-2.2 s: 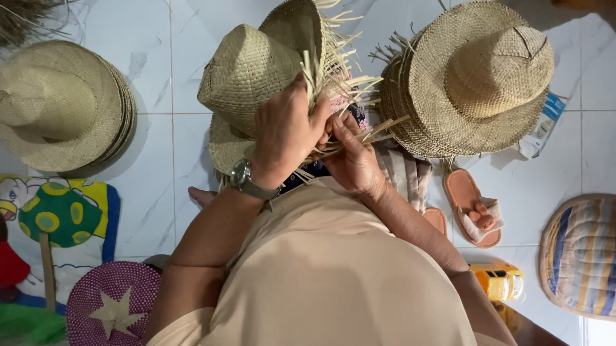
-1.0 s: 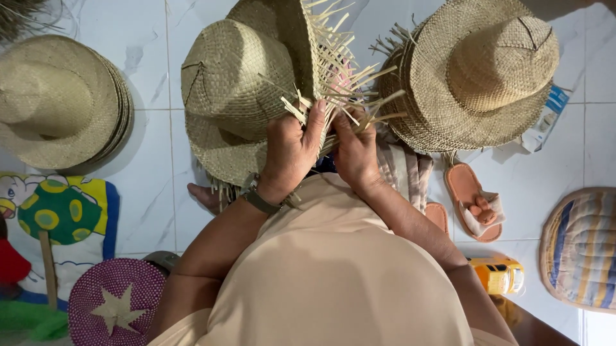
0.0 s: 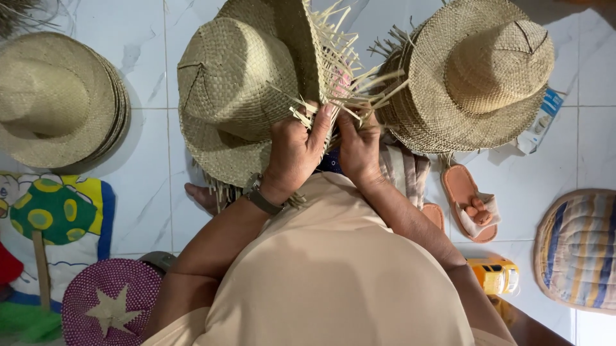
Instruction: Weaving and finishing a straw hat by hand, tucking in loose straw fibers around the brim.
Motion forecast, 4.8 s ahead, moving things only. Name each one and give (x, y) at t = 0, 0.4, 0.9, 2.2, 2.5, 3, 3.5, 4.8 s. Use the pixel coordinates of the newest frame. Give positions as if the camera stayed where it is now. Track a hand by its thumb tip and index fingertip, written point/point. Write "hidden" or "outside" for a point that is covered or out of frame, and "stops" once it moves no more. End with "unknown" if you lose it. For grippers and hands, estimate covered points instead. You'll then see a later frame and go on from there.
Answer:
unfinished straw hat with frayed brim: (252, 88) (253, 86) (253, 88) (255, 89) (265, 86) (233, 78) (241, 96) (246, 95)
left hand: (329, 109)/(328, 114) (320, 110)/(321, 128) (326, 111)/(327, 118) (331, 118)/(321, 144) (329, 114)/(313, 106) (307, 116)/(304, 124) (295, 107)/(301, 120) (313, 115)/(312, 130)
right hand: (339, 111)/(338, 105) (343, 130)/(342, 122) (342, 121)/(343, 115) (343, 109)/(341, 117) (331, 119)/(325, 121) (316, 129)/(311, 137) (311, 141)/(313, 137) (325, 138)/(325, 135)

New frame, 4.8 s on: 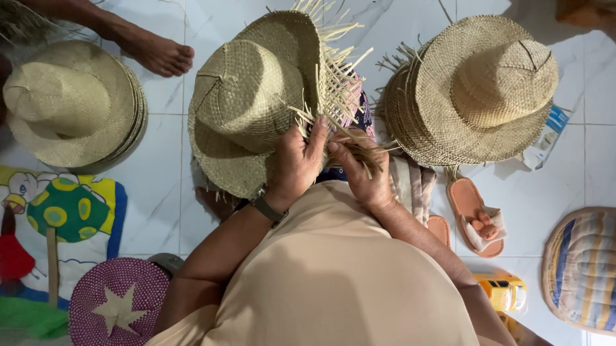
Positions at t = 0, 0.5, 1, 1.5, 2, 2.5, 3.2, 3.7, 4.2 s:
unfinished straw hat with frayed brim: (256, 103) (253, 106) (252, 106) (254, 104) (253, 107) (257, 106) (262, 105) (276, 114) (273, 111)
left hand: (319, 123)/(318, 138) (328, 121)/(315, 155) (319, 126)/(317, 149) (325, 120)/(317, 155) (321, 118)/(313, 154) (330, 121)/(317, 151) (341, 166)/(325, 144) (41, 105)/(62, 93) outside/(3, 116)
right hand: (330, 146)/(330, 143) (341, 131)/(341, 132) (335, 146)/(333, 141) (336, 122)/(333, 119) (337, 117)/(332, 124) (342, 120)/(337, 123) (346, 124)/(340, 128) (351, 133)/(348, 125) (350, 134)/(349, 122)

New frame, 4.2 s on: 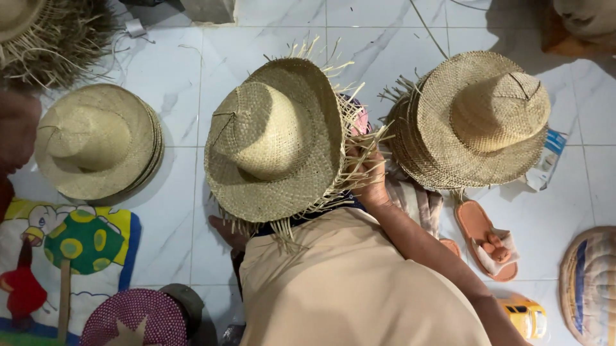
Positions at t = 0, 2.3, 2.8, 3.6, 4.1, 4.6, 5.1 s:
unfinished straw hat with frayed brim: (273, 137) (278, 133) (274, 138) (274, 133) (260, 121) (267, 119) (292, 98)
right hand: (347, 155)/(345, 144) (364, 142)/(358, 144) (351, 143)/(345, 144) (364, 151)/(352, 142) (320, 148)/(316, 148) (337, 134)/(327, 127) (382, 100)/(371, 97)

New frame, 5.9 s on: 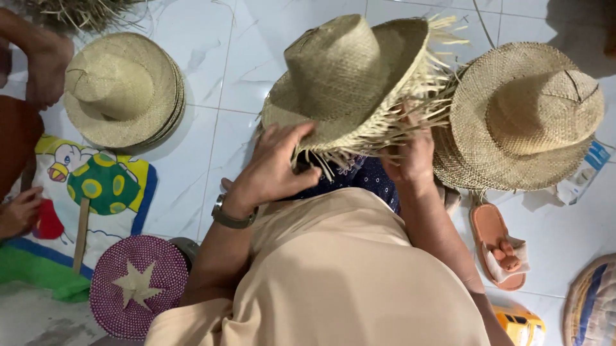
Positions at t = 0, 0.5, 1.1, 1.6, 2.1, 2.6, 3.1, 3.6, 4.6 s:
unfinished straw hat with frayed brim: (345, 83) (341, 80) (327, 90) (318, 84) (318, 83) (320, 83) (321, 82) (315, 83) (294, 83)
left hand: (321, 172)/(317, 122) (340, 196)/(360, 165) (354, 159)/(339, 111) (337, 118)/(332, 145) (341, 115)/(339, 143) (366, 133)/(355, 120) (362, 136)/(354, 134) (354, 116)/(344, 127) (332, 114)/(328, 145)
right hand: (412, 119)/(404, 117) (403, 116)/(395, 118) (365, 140)/(356, 131) (373, 137)/(366, 135) (370, 137)/(367, 138) (351, 147)/(357, 143) (348, 146)/(359, 142) (335, 150)/(346, 140) (340, 142)/(347, 135)

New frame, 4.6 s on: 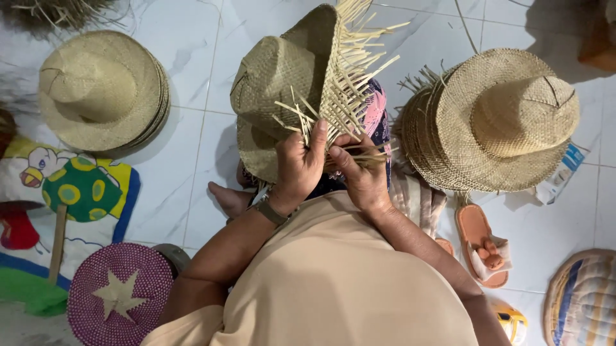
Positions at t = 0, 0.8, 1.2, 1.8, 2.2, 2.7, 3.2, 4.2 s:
unfinished straw hat with frayed brim: (285, 94) (291, 91) (301, 94) (290, 95) (295, 94) (285, 98) (309, 99) (296, 87)
left hand: (323, 124)/(319, 155) (325, 124)/(322, 154) (341, 121)/(332, 149) (344, 126)/(336, 147) (337, 122)/(330, 148) (353, 129)/(337, 162) (359, 136)/(350, 130) (329, 129)/(327, 138)
right hand: (331, 151)/(337, 144) (326, 153)/(332, 147) (352, 137)/(346, 136) (362, 130)/(359, 128) (350, 143)/(346, 141) (354, 138)/(351, 135) (365, 131)/(363, 131) (341, 161)/(343, 153)

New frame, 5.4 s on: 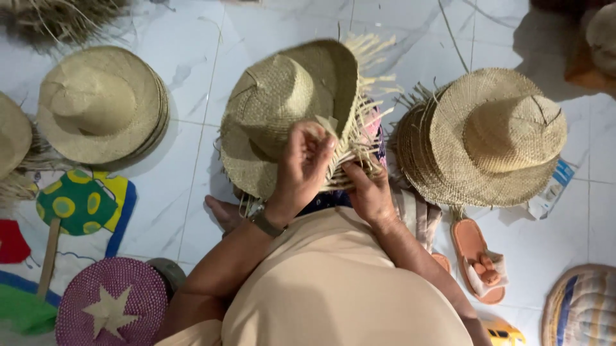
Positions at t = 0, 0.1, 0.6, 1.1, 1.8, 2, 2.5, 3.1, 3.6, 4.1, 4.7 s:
unfinished straw hat with frayed brim: (289, 113) (292, 113) (294, 114) (297, 110) (295, 110) (294, 109) (298, 111) (292, 108) (300, 117) (302, 116) (296, 115)
left hand: (334, 134)/(323, 135) (309, 130)/(303, 108) (241, 165)/(264, 102) (286, 125)/(273, 73) (290, 127)/(339, 99) (288, 131)/(333, 92) (295, 137)/(314, 105) (217, 271)/(304, 129) (257, 156)/(248, 31) (171, 166)/(235, 20) (369, 177)/(369, 115)
right hand: (348, 166)/(350, 162) (349, 169)/(350, 163) (350, 171)/(344, 166) (353, 167)/(345, 163) (351, 166)/(349, 155) (350, 164)/(351, 153) (346, 165)/(350, 156) (350, 170)/(347, 158) (354, 170)/(354, 161) (354, 170)/(352, 163) (387, 174)/(363, 163)

